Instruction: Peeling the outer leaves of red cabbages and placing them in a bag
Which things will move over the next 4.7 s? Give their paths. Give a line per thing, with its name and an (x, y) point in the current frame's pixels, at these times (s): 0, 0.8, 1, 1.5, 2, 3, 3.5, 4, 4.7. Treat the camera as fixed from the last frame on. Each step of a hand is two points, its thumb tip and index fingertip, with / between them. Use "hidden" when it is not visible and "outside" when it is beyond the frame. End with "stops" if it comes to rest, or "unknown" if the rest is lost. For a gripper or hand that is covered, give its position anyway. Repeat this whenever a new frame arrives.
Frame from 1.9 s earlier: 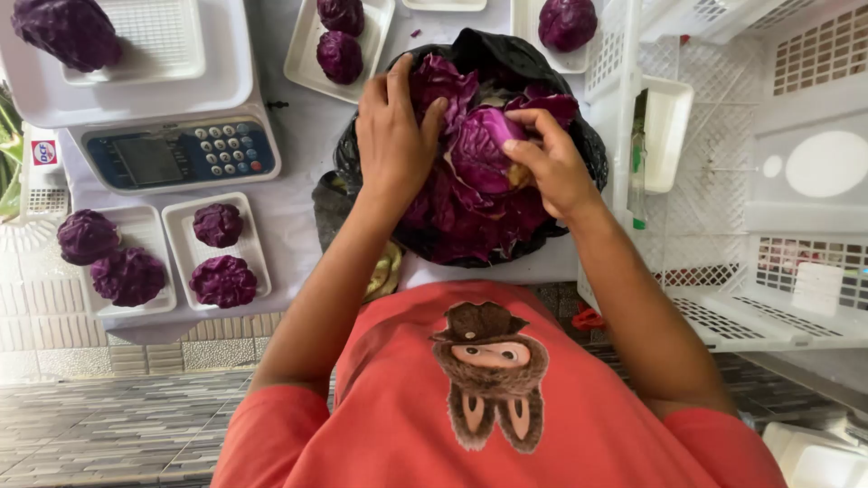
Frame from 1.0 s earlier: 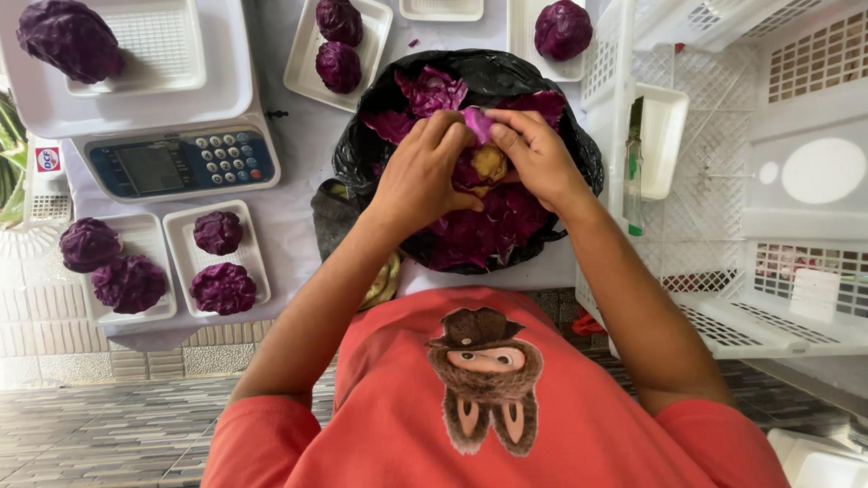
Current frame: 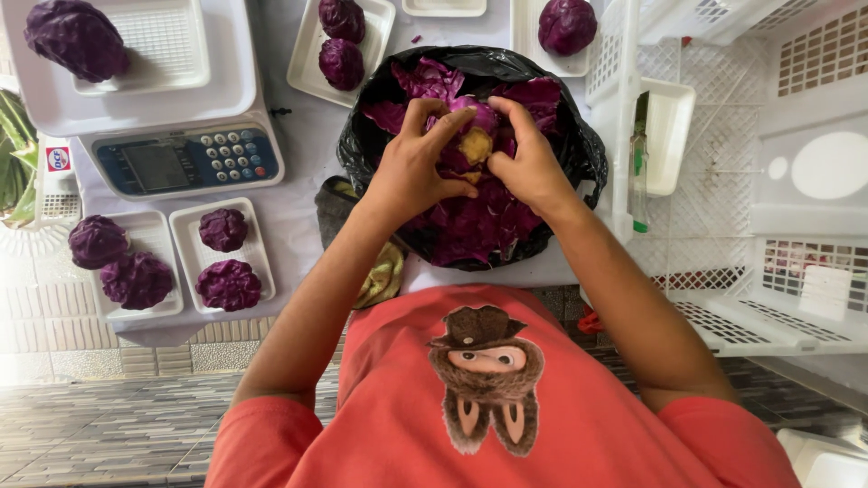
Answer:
red cabbage head with yellow stem: (471, 137) (458, 131) (461, 122) (459, 132) (456, 129) (454, 123) (463, 115) (519, 83) (524, 78)
left hand: (476, 199)/(471, 108) (466, 131)/(440, 97) (476, 120)/(437, 89) (465, 149)/(434, 94) (454, 150)/(427, 120) (455, 181)/(454, 164) (455, 185)/(460, 170) (449, 195)/(455, 182) (534, 136)/(483, 69)
right hand: (496, 162)/(487, 100) (490, 194)/(513, 170) (493, 196)/(515, 175) (476, 146)/(456, 88) (465, 155)/(452, 95) (448, 156)/(461, 80) (450, 133)/(471, 77) (557, 63)/(522, 49) (566, 68)/(521, 45)

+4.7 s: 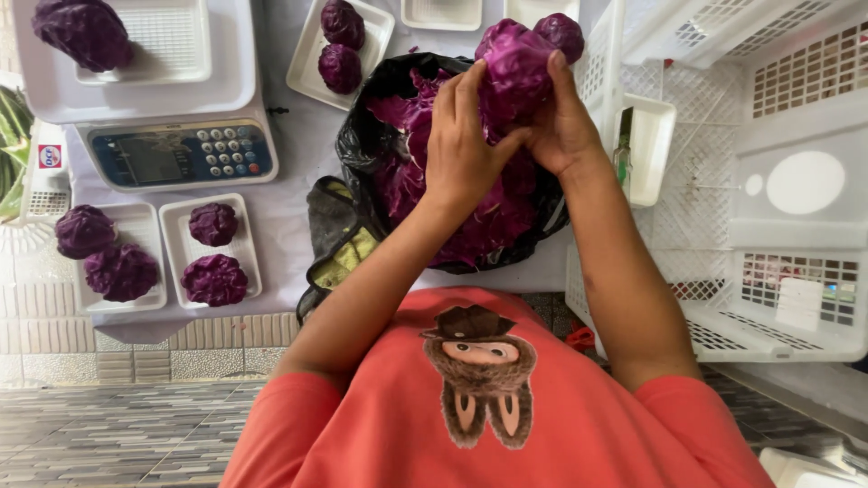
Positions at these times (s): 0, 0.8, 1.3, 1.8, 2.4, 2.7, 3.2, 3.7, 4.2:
red cabbage head with yellow stem: (515, 73) (519, 67) (509, 59) (507, 73) (509, 85) (504, 117) (494, 136) (547, 72) (509, 103)
left hand: (525, 130)/(477, 63) (428, 138)/(429, 101) (519, 128)/(460, 91) (481, 137)/(465, 77) (416, 117)/(423, 111) (387, 88)/(400, 86) (351, 81)/(365, 74) (464, 169)/(448, 131) (521, 137)/(484, 92)
right hand: (554, 59)/(514, 44) (571, 57)/(522, 42) (577, 51)/(501, 36) (546, 72)/(505, 50) (540, 94)/(510, 72) (524, 136)/(496, 113) (517, 151)/(493, 100) (594, 74)/(548, 45) (544, 95)/(517, 71)

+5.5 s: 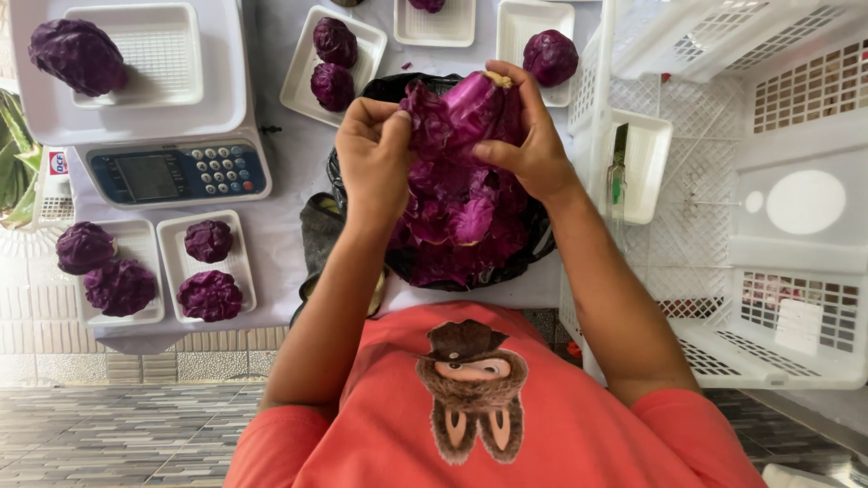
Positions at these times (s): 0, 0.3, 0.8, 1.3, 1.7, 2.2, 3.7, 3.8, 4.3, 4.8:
red cabbage head with yellow stem: (479, 115) (474, 118) (464, 132) (470, 140) (478, 121) (521, 99) (486, 98) (484, 101) (476, 105) (483, 108)
large red cabbage leaf: hidden hidden hidden (408, 130) (375, 117) (391, 134) hidden hidden hidden hidden
left hand: (403, 112)/(397, 119) (479, 147)/(433, 93) (434, 141)/(434, 90) (414, 132)/(399, 94) (396, 136)/(396, 122) (400, 149)/(388, 101) (488, 146)/(459, 110) (488, 153)/(454, 117) (480, 157)/(466, 140) (451, 149)/(449, 147)
right hand: (474, 147)/(488, 67) (449, 148)/(506, 55) (438, 164)/(482, 73) (455, 179)/(497, 70) (510, 127)/(499, 79) (557, 90)/(503, 68) (539, 91)/(497, 75) (536, 92)/(498, 71) (513, 114)/(499, 63) (508, 104)/(515, 91)

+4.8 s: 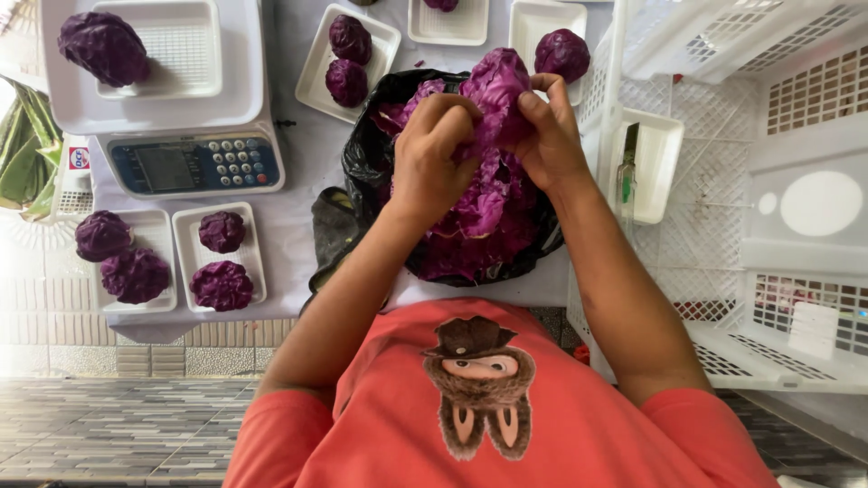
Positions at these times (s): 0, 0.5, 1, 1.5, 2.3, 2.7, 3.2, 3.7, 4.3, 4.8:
red cabbage head with yellow stem: (496, 100) (490, 122) (496, 101) (493, 108) (500, 105) (500, 104) (504, 101) (495, 108) (507, 95) (502, 111)
left hand: (465, 140)/(463, 136) (451, 120)/(433, 129) (475, 119)/(457, 92) (450, 131)/(455, 91) (481, 135)/(468, 86) (466, 134)/(471, 74) (470, 115)/(475, 68) (442, 104)/(433, 83) (426, 107)/(431, 100) (470, 196)/(457, 154)
right hand: (522, 97)/(529, 85) (513, 118)/(507, 94) (477, 139)/(532, 78) (467, 149)/(523, 85) (501, 124)/(537, 83) (491, 123)/(533, 87) (497, 122)/(538, 85) (499, 131)/(527, 86) (538, 120)/(537, 73) (485, 148)/(526, 69)

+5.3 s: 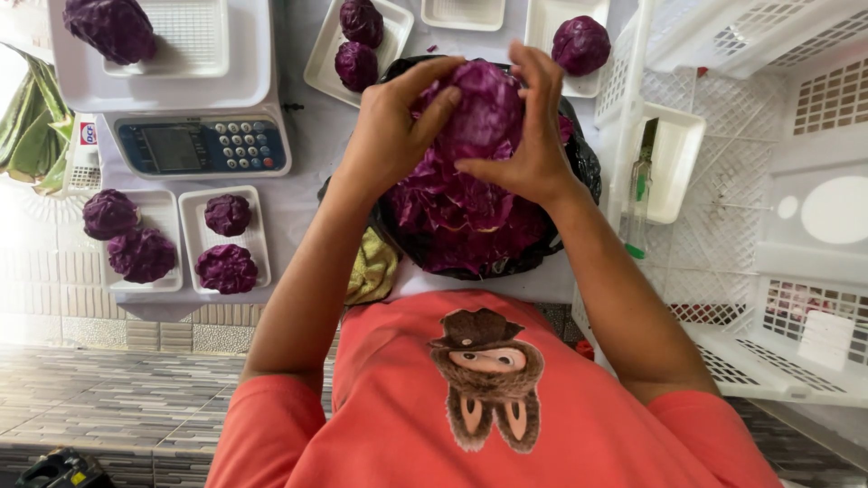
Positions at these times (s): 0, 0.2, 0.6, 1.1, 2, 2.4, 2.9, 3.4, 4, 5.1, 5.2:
red cabbage head with yellow stem: (480, 108) (478, 101) (504, 119) (525, 138) (523, 141) (531, 145) (510, 168) (559, 123) (565, 128) (530, 140) (530, 140)
small red cabbage leaf piece: hidden hidden hidden hidden hidden (443, 74) (389, 18) (390, 50) hidden hidden hidden
left hand: (455, 93)/(462, 57) (448, 95)/(444, 50) (469, 133)/(482, 80) (488, 153)/(499, 106) (491, 117)/(500, 100) (451, 72)/(469, 94) (395, 10)/(431, 36) (389, 52)/(408, 84) (495, 211)/(493, 139) (495, 168)/(483, 141) (487, 172)/(481, 141)
right hand: (453, 161)/(521, 51) (468, 130)/(502, 67) (489, 148)/(519, 70) (514, 161)/(552, 93) (513, 168)/(542, 95) (531, 176)/(540, 93) (510, 196)/(508, 117) (552, 162)/(594, 80) (549, 167)/(586, 98) (509, 182)/(542, 117) (507, 184)/(538, 119)

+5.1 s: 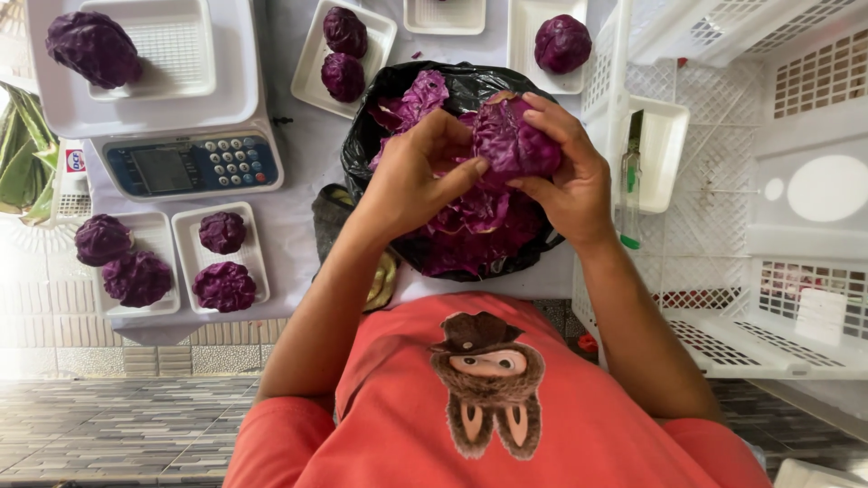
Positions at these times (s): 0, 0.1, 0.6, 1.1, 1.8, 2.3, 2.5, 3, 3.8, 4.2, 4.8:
red cabbage head with yellow stem: (517, 138) (516, 139) (518, 142) (522, 154) (515, 168) (515, 154) (520, 153) (516, 156) (563, 133) (542, 123) (528, 131)
left hand: (484, 168)/(471, 143) (476, 173)/(469, 143) (499, 187)/(469, 149) (475, 165)/(495, 113) (492, 160)/(496, 151) (519, 171)/(485, 132) (503, 146)/(492, 140) (479, 132)/(472, 125) (436, 130)/(427, 124) (438, 150)/(431, 145) (516, 172)/(517, 105)
right hand: (499, 181)/(526, 116) (497, 183)/(522, 118) (504, 183)/(528, 114) (515, 181)/(532, 115) (534, 162)/(518, 124) (532, 147)/(530, 108) (533, 145)/(534, 107) (535, 146)/(530, 108) (608, 118)/(548, 127) (585, 116)/(544, 122) (593, 124)/(537, 114)

